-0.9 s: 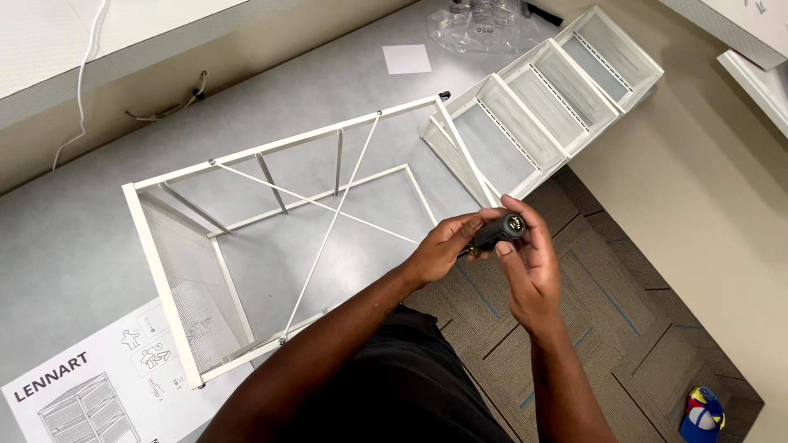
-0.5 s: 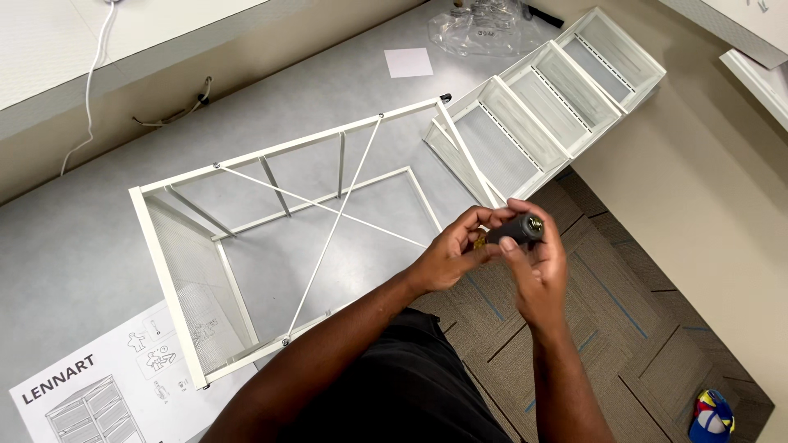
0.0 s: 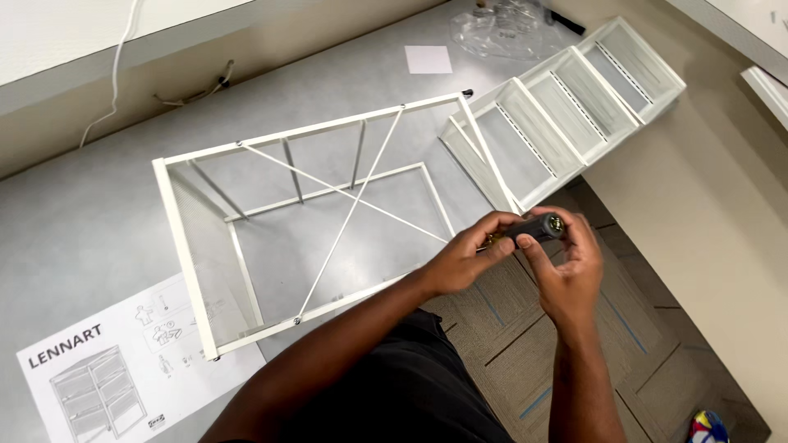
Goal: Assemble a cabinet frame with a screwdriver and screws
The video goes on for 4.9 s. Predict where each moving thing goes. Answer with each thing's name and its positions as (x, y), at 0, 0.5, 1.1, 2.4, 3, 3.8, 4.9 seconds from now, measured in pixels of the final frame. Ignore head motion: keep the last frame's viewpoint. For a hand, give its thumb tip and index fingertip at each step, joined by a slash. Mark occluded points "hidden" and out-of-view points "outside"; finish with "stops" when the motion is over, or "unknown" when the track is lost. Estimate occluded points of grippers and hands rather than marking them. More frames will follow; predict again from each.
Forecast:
black and yellow screwdriver: (532, 230) (406, 265) (308, 281) (297, 289) (308, 280) stops
left hand: (511, 241)/(527, 220) (374, 284)/(387, 257) (286, 302)/(298, 278) (318, 303)/(306, 262) (318, 299)/(317, 281) (313, 300)/(304, 277) (297, 309)/(306, 255)
right hand: (517, 235)/(536, 209) (406, 275)/(411, 232) (303, 299)/(299, 254) (266, 327)/(240, 286) (289, 307)/(263, 271) (280, 310)/(282, 275) (292, 304)/(285, 258)

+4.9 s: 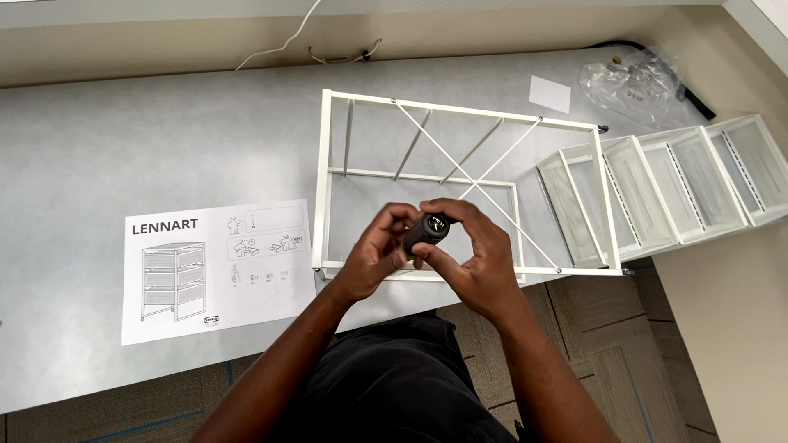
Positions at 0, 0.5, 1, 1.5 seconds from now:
black and yellow screwdriver: (426, 231) (426, 243) (426, 240) (431, 248)
left hand: (406, 255)/(419, 216) (406, 237)/(428, 243) (420, 257)/(424, 223) (410, 236)/(427, 229)
right hand: (416, 245)/(427, 203) (414, 252)/(410, 212) (404, 253)/(409, 211) (418, 255)/(413, 217)

